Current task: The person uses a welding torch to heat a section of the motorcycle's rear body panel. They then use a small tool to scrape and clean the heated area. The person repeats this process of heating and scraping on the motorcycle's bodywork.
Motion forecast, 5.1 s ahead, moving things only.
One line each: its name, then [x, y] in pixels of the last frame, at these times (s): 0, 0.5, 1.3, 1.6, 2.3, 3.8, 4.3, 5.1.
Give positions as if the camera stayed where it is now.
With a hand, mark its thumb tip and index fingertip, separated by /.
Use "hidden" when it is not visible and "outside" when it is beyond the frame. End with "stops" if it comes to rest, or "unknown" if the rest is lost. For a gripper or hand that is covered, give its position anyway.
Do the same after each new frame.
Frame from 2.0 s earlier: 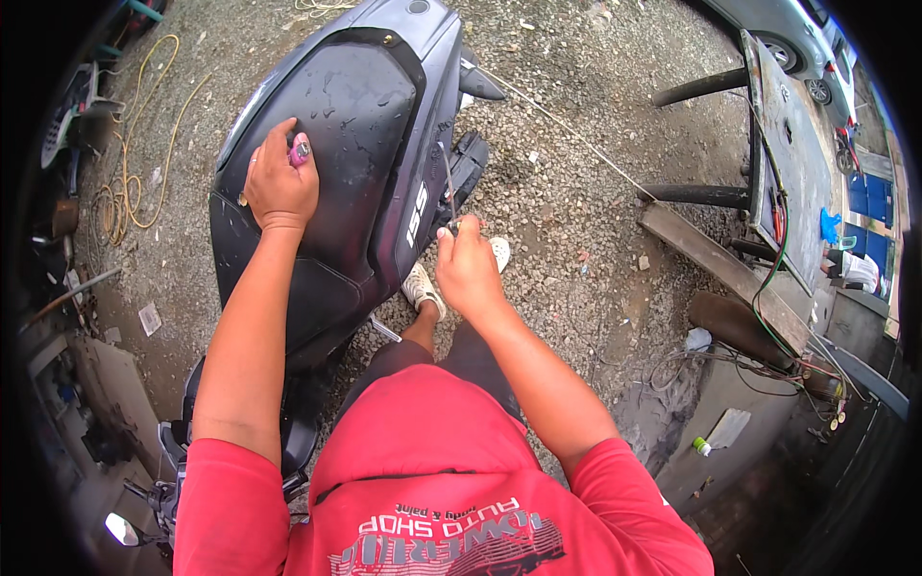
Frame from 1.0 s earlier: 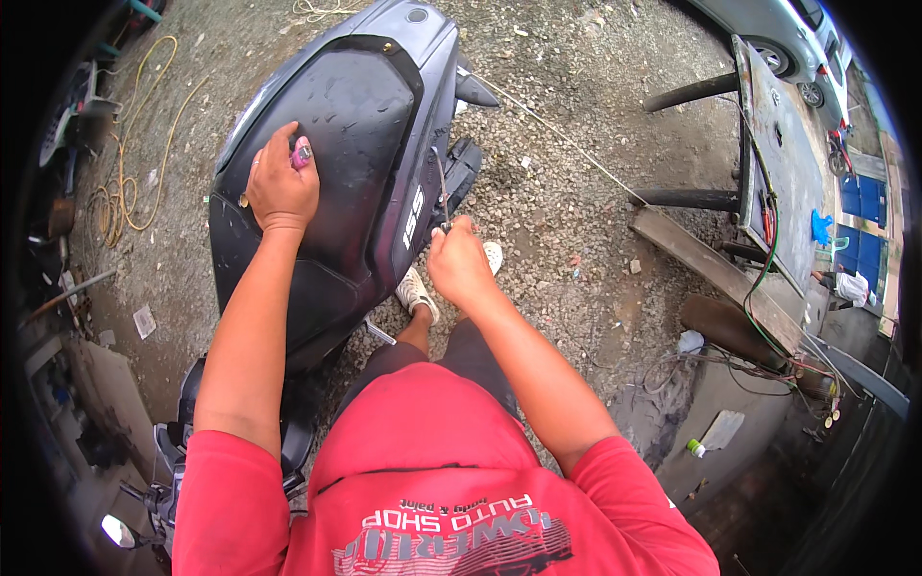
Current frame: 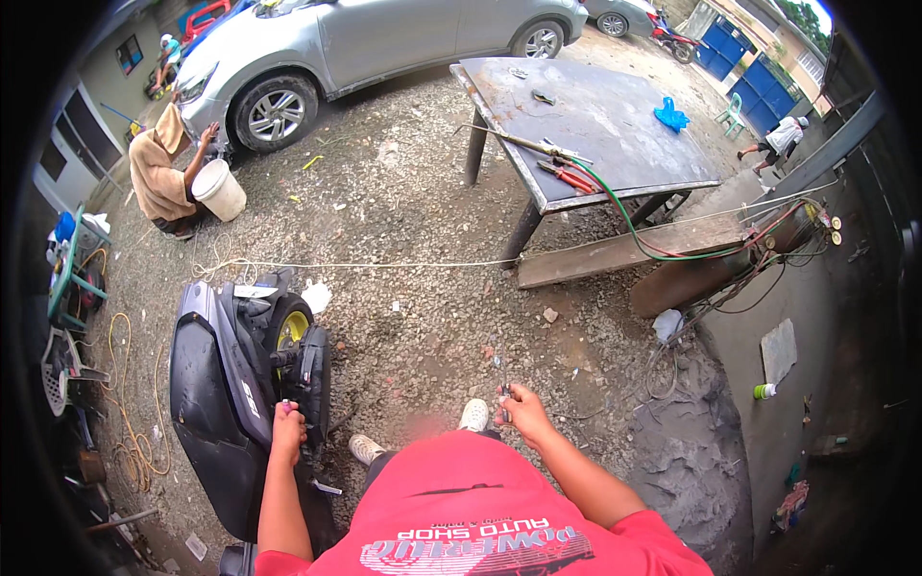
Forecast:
pink lighter: [287, 409] [470, 311] [456, 186] [466, 229] [482, 222] [418, 156] [426, 157] [498, 153]
bent-tip screwdriver: [503, 389] [488, 267] hidden hidden hidden [414, 135] [418, 136] [503, 139]
gas welding torch: [530, 145] [530, 145] [515, 147] [503, 148] [508, 152] [518, 166] [517, 169] [559, 140]
left hand: [296, 413]/[293, 405] [478, 299]/[486, 299] [456, 181]/[470, 206] [468, 218]/[476, 232] [492, 215]/[488, 215] [424, 157]/[414, 150] [430, 153]/[420, 152] [519, 163]/[510, 159]
right hand: [498, 400]/[494, 393] [478, 298]/[486, 280] [565, 164]/[563, 148] [537, 158]/[529, 141] [541, 156]/[537, 156] [585, 183]/[573, 167] [586, 184]/[573, 169] [604, 182]/[601, 173]

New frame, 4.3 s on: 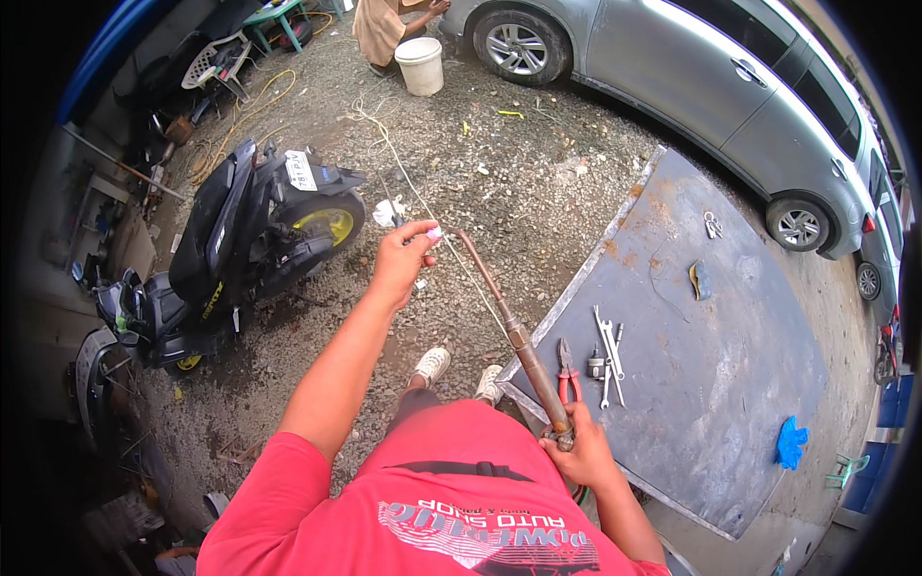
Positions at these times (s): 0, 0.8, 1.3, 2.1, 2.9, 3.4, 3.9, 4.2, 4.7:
pink lighter: [432, 236] [554, 304] [606, 334] [566, 246] [580, 258] [591, 298] [568, 293] [526, 272] [536, 253]
bent-tip screwdriver: [395, 215] [583, 297] [613, 318] [622, 311] [622, 311] [614, 305] [596, 294] [553, 273] [566, 261]
gas welding torch: [521, 343] [635, 367] [656, 392] [609, 360] [641, 369] [715, 379] [709, 391] [678, 362] [668, 360]
left hand: [436, 237]/[438, 225] [579, 333]/[580, 319] [603, 343]/[599, 329] [566, 212]/[578, 244] [582, 243]/[591, 262] [594, 311]/[587, 291] [576, 301]/[566, 295] [543, 284]/[531, 282] [556, 266]/[536, 263]
right hand: [542, 442]/[562, 414] [570, 462]/[592, 450] [571, 476]/[595, 467] [559, 453]/[585, 439] [565, 456]/[590, 445] [593, 446]/[613, 437] [590, 432]/[604, 423] [578, 407]/[574, 412] [559, 422]/[572, 423]

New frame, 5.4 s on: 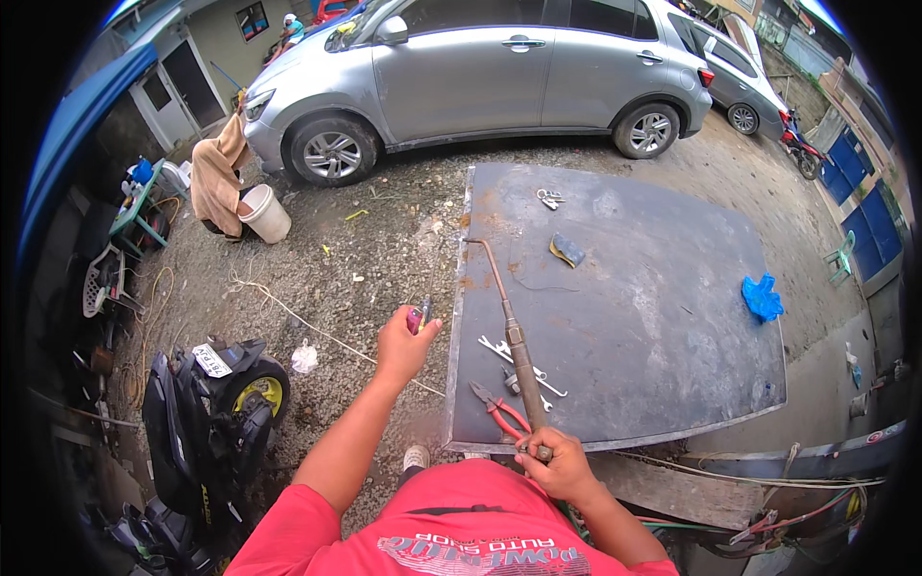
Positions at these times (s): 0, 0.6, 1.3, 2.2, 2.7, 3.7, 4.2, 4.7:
pink lighter: [413, 320] [414, 323] [412, 324] [407, 324] [403, 326] [340, 357] [333, 383] [321, 405]
bent-tip screwdriver: [428, 300] [429, 302] [427, 304] [423, 305] [419, 308] [362, 337] [339, 360] [327, 412]
gas welding torch: [516, 341] [510, 339] [506, 341] [501, 341] [498, 340] [497, 336] [495, 325] [483, 336]
left hand: [437, 322]/[418, 328] [438, 326]/[421, 333] [437, 325]/[421, 330] [433, 326]/[416, 333] [430, 327]/[412, 337] [360, 353]/[351, 354] [359, 377]/[348, 380] [338, 415]/[318, 405]
right hand: [519, 457]/[533, 454] [519, 457]/[533, 454] [516, 458]/[534, 456] [513, 459]/[529, 457] [515, 460]/[530, 456] [519, 392]/[507, 370] [531, 373]/[533, 346] [331, 397]/[325, 401]

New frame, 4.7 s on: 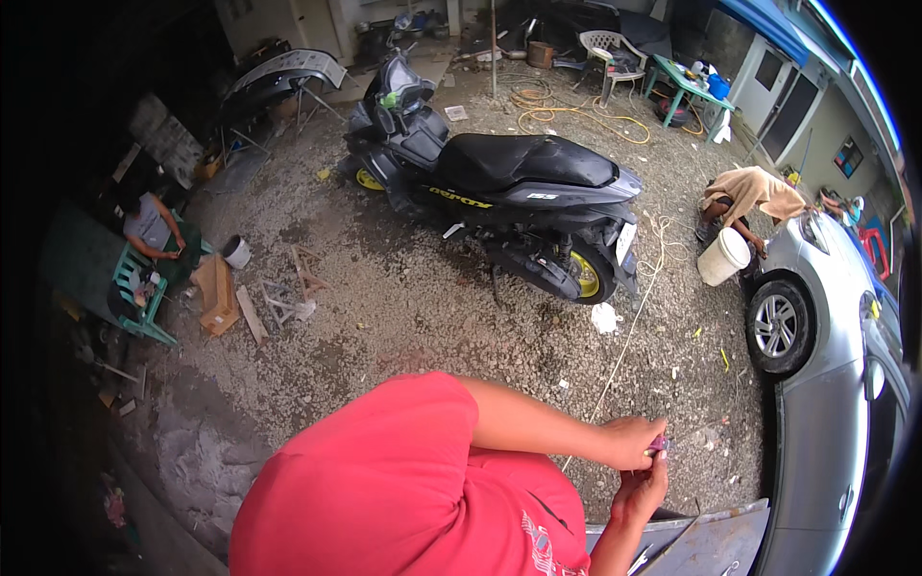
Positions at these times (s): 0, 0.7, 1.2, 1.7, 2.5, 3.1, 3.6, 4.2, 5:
pink lighter: [657, 442] [611, 104] [545, 145] [561, 159] [563, 157] [563, 156] [563, 156] [564, 157] hidden
bent-tip screwdriver: [654, 452] [613, 313] [564, 249] [545, 223] [543, 209] stops
left hand: [649, 462]/[654, 436] [607, 111]/[607, 104] [544, 147]/[553, 141] [564, 162]/[575, 156] [565, 159]/[577, 154] unknown
right hand: [666, 456]/[655, 440] [614, 320]/[607, 321] [560, 251]/[563, 258] [533, 221]/[535, 224] [532, 204]/[532, 210] stops

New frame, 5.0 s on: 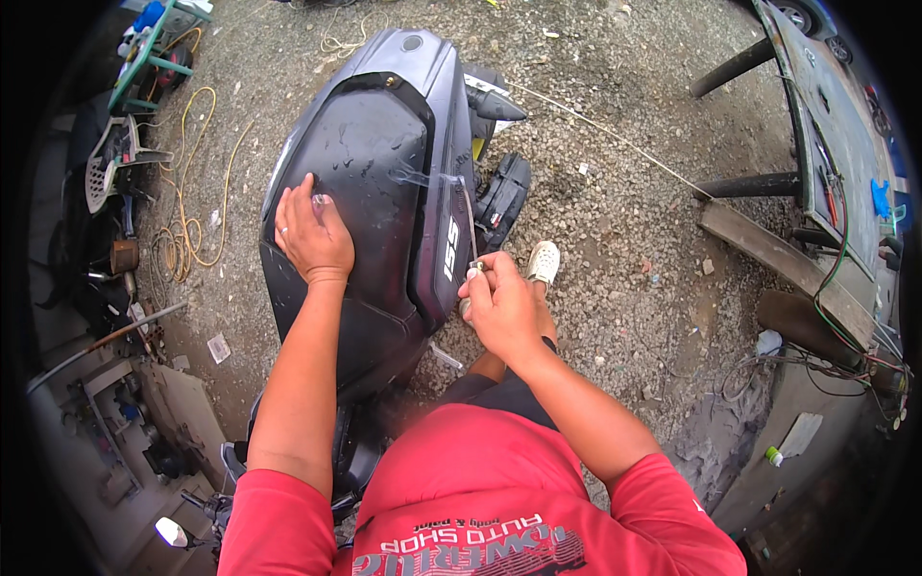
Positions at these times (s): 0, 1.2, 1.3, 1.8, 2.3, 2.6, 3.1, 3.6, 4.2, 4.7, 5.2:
bent-tip screwdriver: [474, 245] [470, 246] [470, 247] [491, 245] [493, 247] [494, 240] [502, 234] stops
right hand: [472, 273]/[474, 272] [471, 271]/[474, 272] [470, 271]/[474, 272] [493, 275]/[509, 262] [505, 281]/[514, 259] [507, 276]/[513, 259] [518, 270]/[520, 253] [521, 269]/[522, 252] [526, 263]/[527, 247] stops

